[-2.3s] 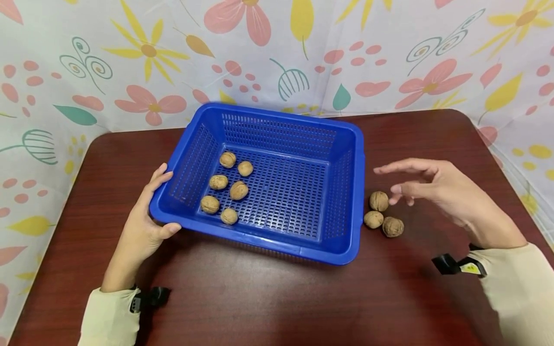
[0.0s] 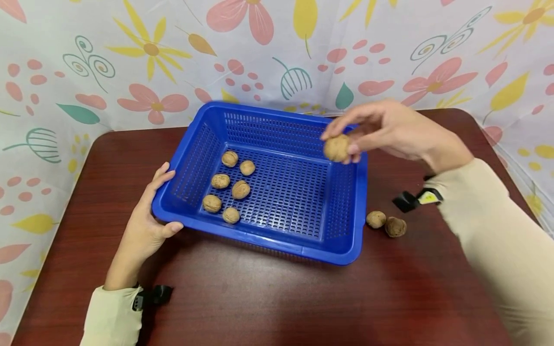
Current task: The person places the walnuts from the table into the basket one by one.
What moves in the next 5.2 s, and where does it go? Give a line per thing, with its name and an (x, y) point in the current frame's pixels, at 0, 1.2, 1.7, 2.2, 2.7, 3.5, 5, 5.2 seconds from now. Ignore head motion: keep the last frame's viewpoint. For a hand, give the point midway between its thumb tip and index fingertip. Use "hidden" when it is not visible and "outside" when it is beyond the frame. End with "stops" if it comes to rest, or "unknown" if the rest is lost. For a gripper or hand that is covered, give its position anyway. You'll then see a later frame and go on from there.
large brown walnut: (338, 148) (260, 210) (260, 216) stops
darker ridged walnut: (396, 227) (396, 227) (396, 227) (396, 227) (396, 227) (396, 227) (409, 195) (390, 171)
right hand: (347, 143) (265, 207) (265, 212) (263, 211) (260, 202) (397, 181) (414, 192) (395, 167)

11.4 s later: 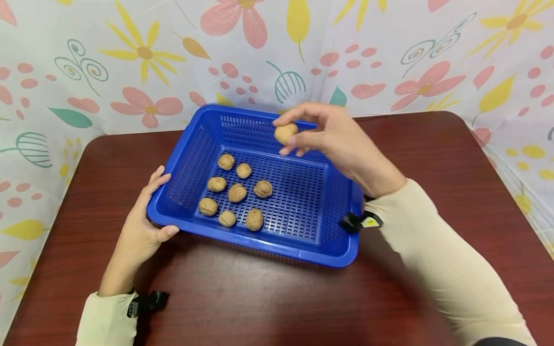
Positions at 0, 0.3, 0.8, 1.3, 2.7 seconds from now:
small pale walnut: (286, 133) (255, 138) (257, 155) (265, 168) (266, 172)
right hand: (292, 132) (257, 133) (260, 152) (270, 165) (288, 142)

